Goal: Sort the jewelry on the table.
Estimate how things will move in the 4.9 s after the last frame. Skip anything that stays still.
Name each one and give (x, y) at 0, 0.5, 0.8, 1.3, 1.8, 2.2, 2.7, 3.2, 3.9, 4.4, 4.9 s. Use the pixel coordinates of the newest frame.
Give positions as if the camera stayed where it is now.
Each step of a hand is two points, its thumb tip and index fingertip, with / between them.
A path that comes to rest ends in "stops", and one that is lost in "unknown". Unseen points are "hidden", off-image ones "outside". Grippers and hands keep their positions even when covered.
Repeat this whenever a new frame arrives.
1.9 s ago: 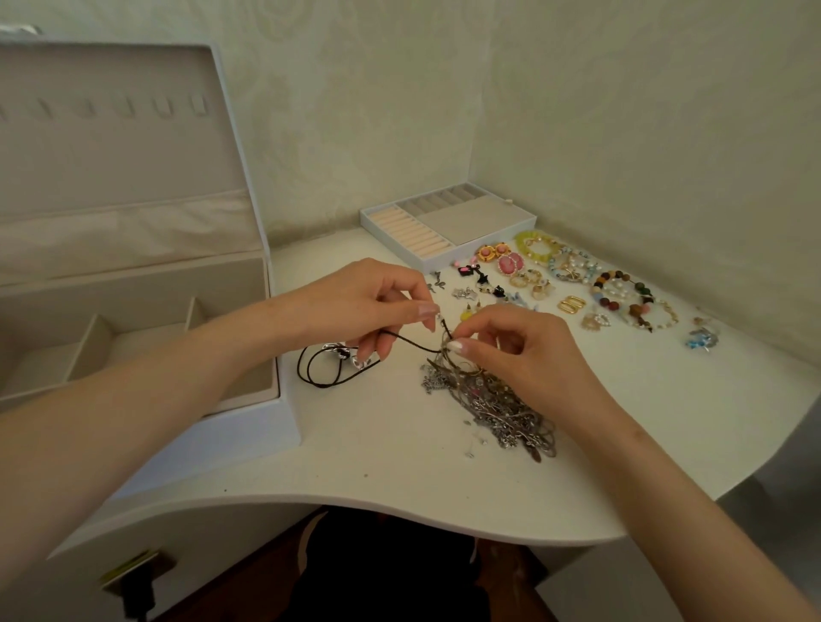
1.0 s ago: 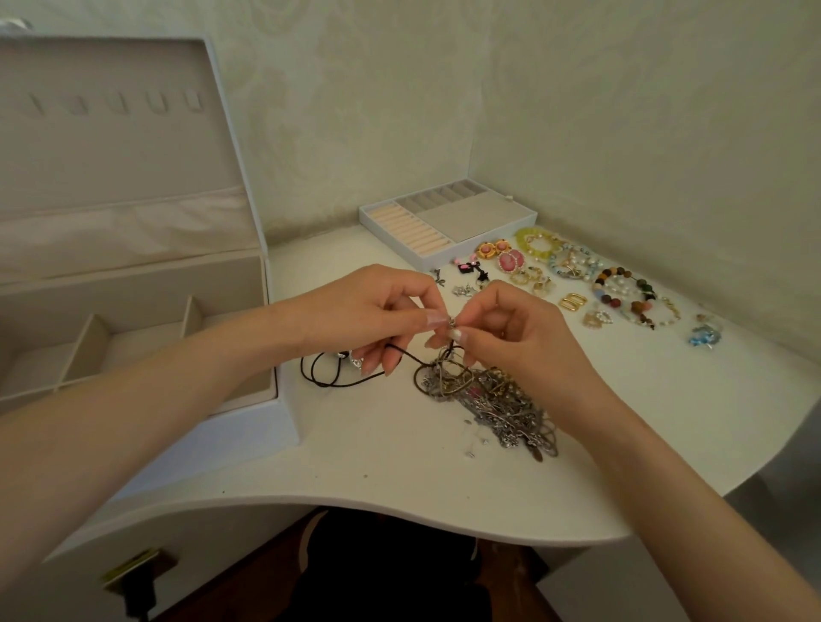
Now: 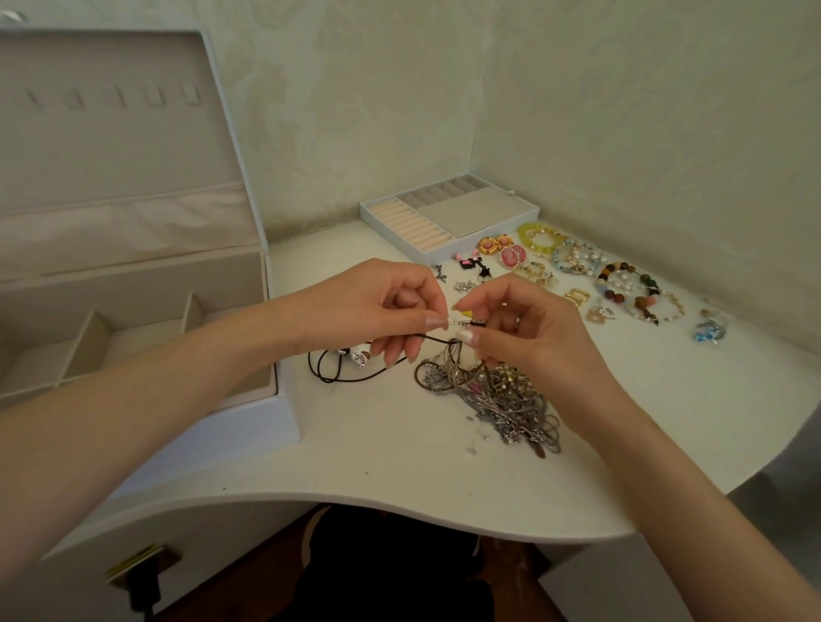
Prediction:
left hand: (439, 322)/(442, 326) (454, 325)/(459, 316) (450, 318)/(450, 318) (456, 324)/(448, 318) (453, 329)/(435, 327) (451, 311)/(431, 307) (432, 300)/(413, 300) (415, 305)/(401, 305) (446, 297)/(428, 292) (456, 318)/(442, 310) (453, 331)/(442, 323)
right hand: (456, 335)/(459, 312) (448, 333)/(464, 330) (455, 329)/(466, 326) (457, 328)/(460, 330) (456, 337)/(455, 329) (462, 328)/(455, 310) (448, 342)/(445, 345) (498, 294)/(495, 310) (461, 331)/(457, 317) (460, 323)/(476, 303) (456, 325)/(472, 313)

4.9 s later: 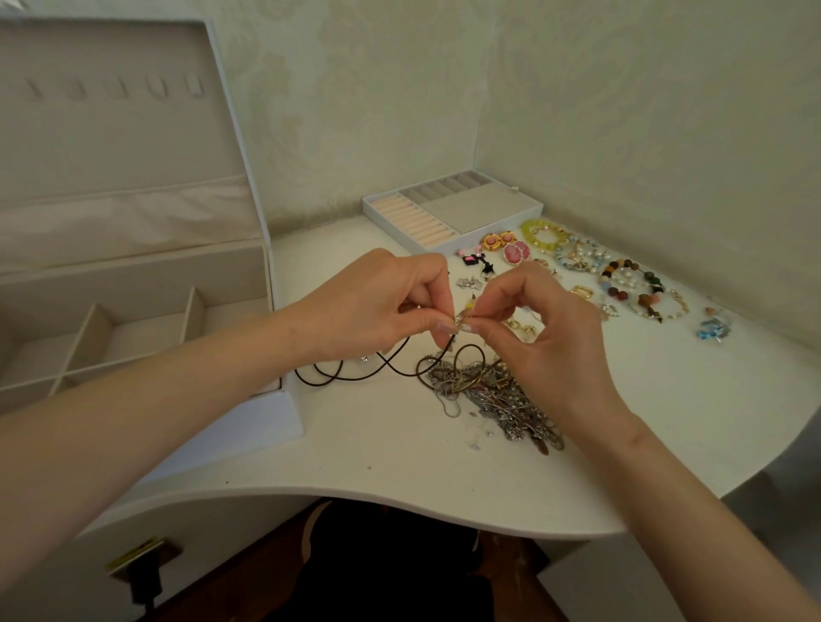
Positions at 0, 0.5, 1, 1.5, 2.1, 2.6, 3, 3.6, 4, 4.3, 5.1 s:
black cord necklace with silver bow pendant: (369, 364) (366, 359) (350, 337) (356, 338) (363, 343) (364, 346) (363, 347) (360, 347) (362, 351) stops
left hand: (457, 327)/(447, 318) (457, 313)/(447, 306) (418, 291)/(409, 288) (429, 273)/(428, 277) (418, 280)/(438, 270) (426, 290)/(433, 287) (439, 277)/(441, 272) (446, 281)/(446, 281) (445, 285)/(440, 292) (449, 288)/(444, 293) (454, 286)/(459, 289)
right hand: (460, 320)/(477, 308) (468, 315)/(464, 289) (511, 271)/(508, 279) (488, 255)/(485, 259) (483, 273)/(472, 259) (450, 302)/(452, 303) (449, 296)/(447, 286) (446, 291)/(445, 293) (457, 280)/(458, 292) (457, 291)/(459, 299) (460, 295)/(455, 309)

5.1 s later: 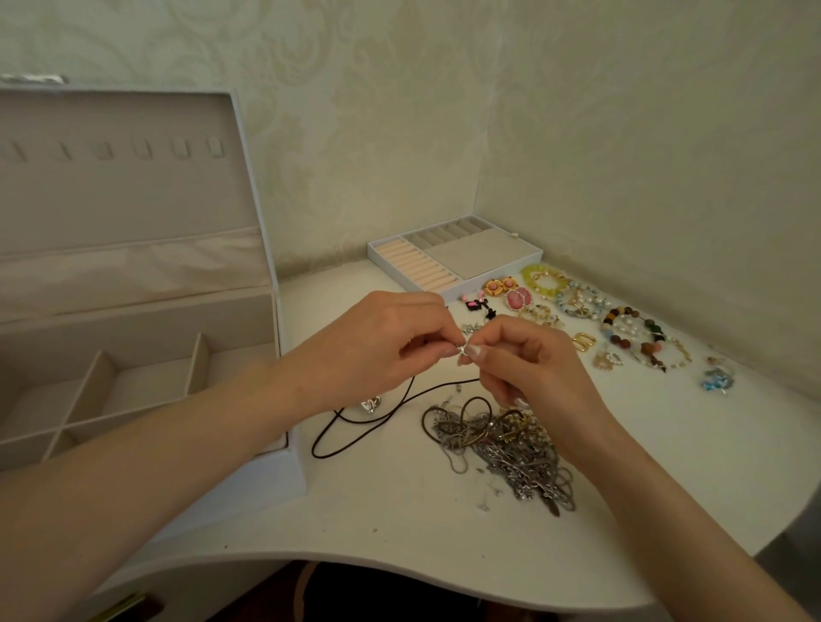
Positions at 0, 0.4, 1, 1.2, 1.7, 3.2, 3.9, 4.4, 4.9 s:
left hand: (462, 340)/(465, 342) (464, 346)/(462, 349) (457, 348)/(448, 356) (446, 349)/(442, 355) (447, 353)/(448, 357) (442, 343)/(434, 358) (447, 344)/(436, 357) (436, 341)/(429, 352) (442, 346)/(433, 356)
right hand: (467, 348)/(462, 362) (466, 346)/(460, 360) (463, 346)/(457, 358) (489, 363)/(475, 346) (469, 354)/(479, 331) (472, 348)/(486, 345) (468, 352)/(490, 353) (472, 349)/(486, 354) (467, 356)/(475, 349)

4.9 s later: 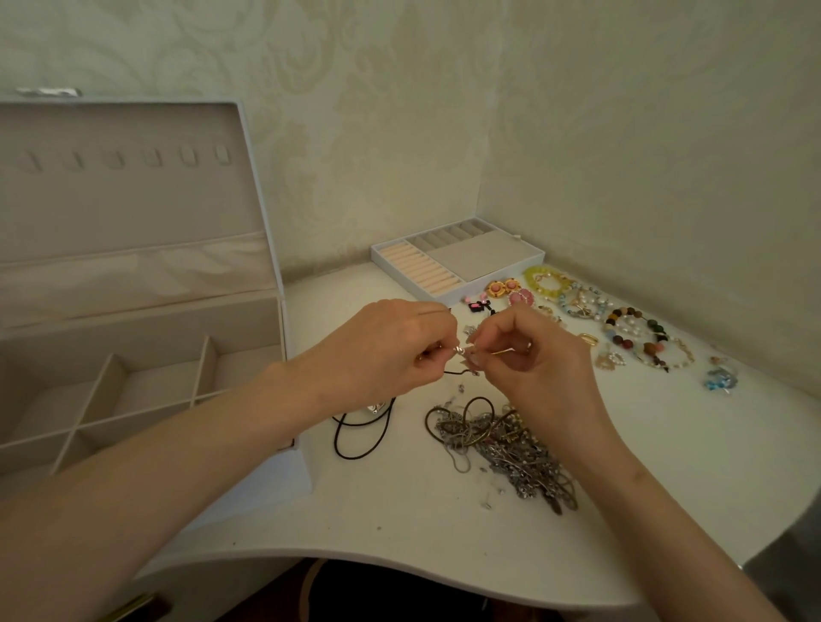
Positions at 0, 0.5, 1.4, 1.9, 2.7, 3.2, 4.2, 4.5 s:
black cord necklace with silver bow pendant: (371, 415) (372, 409) (375, 405) (375, 404) (375, 405) (374, 404) (368, 366) (368, 351)
left hand: (444, 347)/(435, 357) (449, 338)/(438, 348) (457, 339)/(459, 347) (459, 343)/(459, 351) (453, 342)/(452, 352) (452, 340)/(445, 350) (378, 196)/(373, 214) (382, 155)/(376, 173)
right hand: (469, 357)/(476, 350) (488, 329)/(477, 326) (467, 309)/(466, 304) (464, 310)/(468, 303) (481, 305)/(485, 294) (499, 305)/(500, 297) (393, 314)/(394, 319) (372, 309)/(368, 278)

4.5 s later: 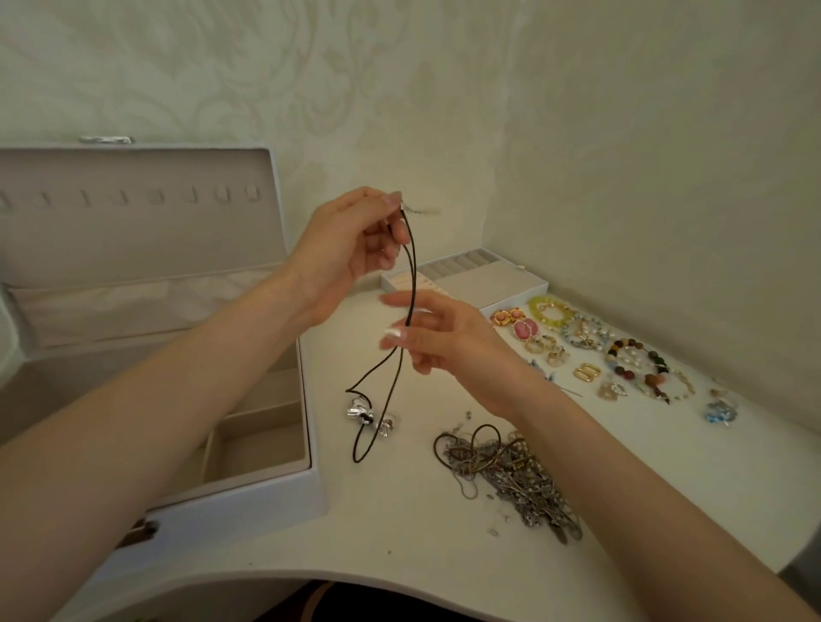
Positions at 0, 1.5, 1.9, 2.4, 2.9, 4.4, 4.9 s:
black cord necklace with silver bow pendant: (382, 378) (385, 279) (377, 298) (392, 283) (389, 339) (361, 418) (353, 410)
left hand: (400, 199)/(394, 215) (367, 300)/(365, 298) (372, 320)/(357, 302) (379, 314)/(366, 309) (396, 365)/(394, 345) (363, 359)/(366, 359) (357, 319)/(350, 305)
right hand: (386, 338)/(382, 309) (414, 266)/(418, 272) (418, 264)/(415, 269) (459, 225)/(459, 225) (403, 243)/(393, 255) (412, 389)/(389, 390) (370, 458)/(347, 445)

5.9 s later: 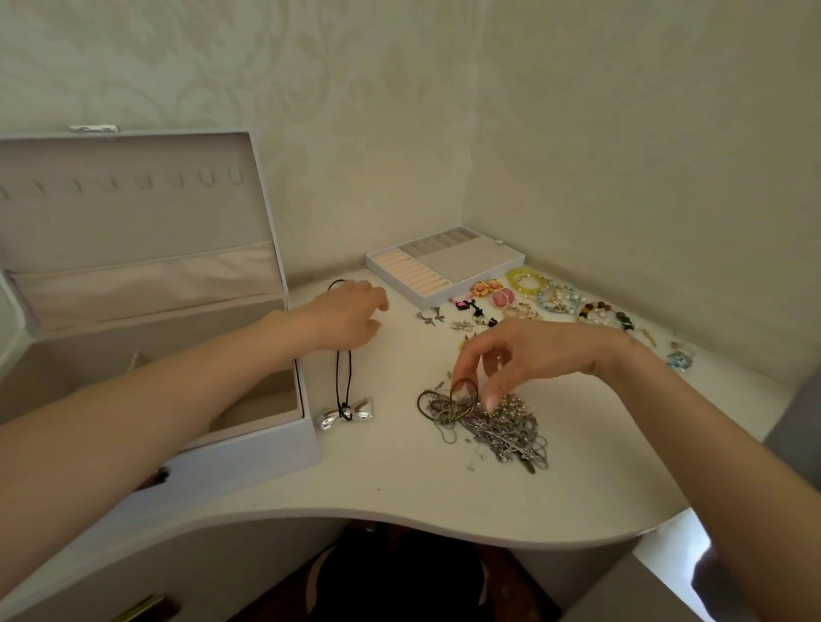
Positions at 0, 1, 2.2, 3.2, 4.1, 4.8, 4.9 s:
bronze cord necklace: (449, 404) (450, 354) (461, 319) (442, 308) (465, 380) (443, 405) (443, 405)
silver link chain: hidden hidden hidden (460, 368) (493, 348) (476, 314) (472, 319)
left hand: (377, 320)/(384, 307) (447, 333)/(446, 338) (466, 385)/(466, 370) (452, 300)/(454, 320) (458, 398)/(453, 408) (478, 360)/(498, 364) (478, 346)/(502, 343)
right hand: (471, 408)/(457, 396) (459, 339)/(449, 324) (460, 330)/(455, 321) (464, 381)/(458, 363) (494, 326)/(492, 323) (498, 265)/(495, 267) (488, 273)/(488, 273)

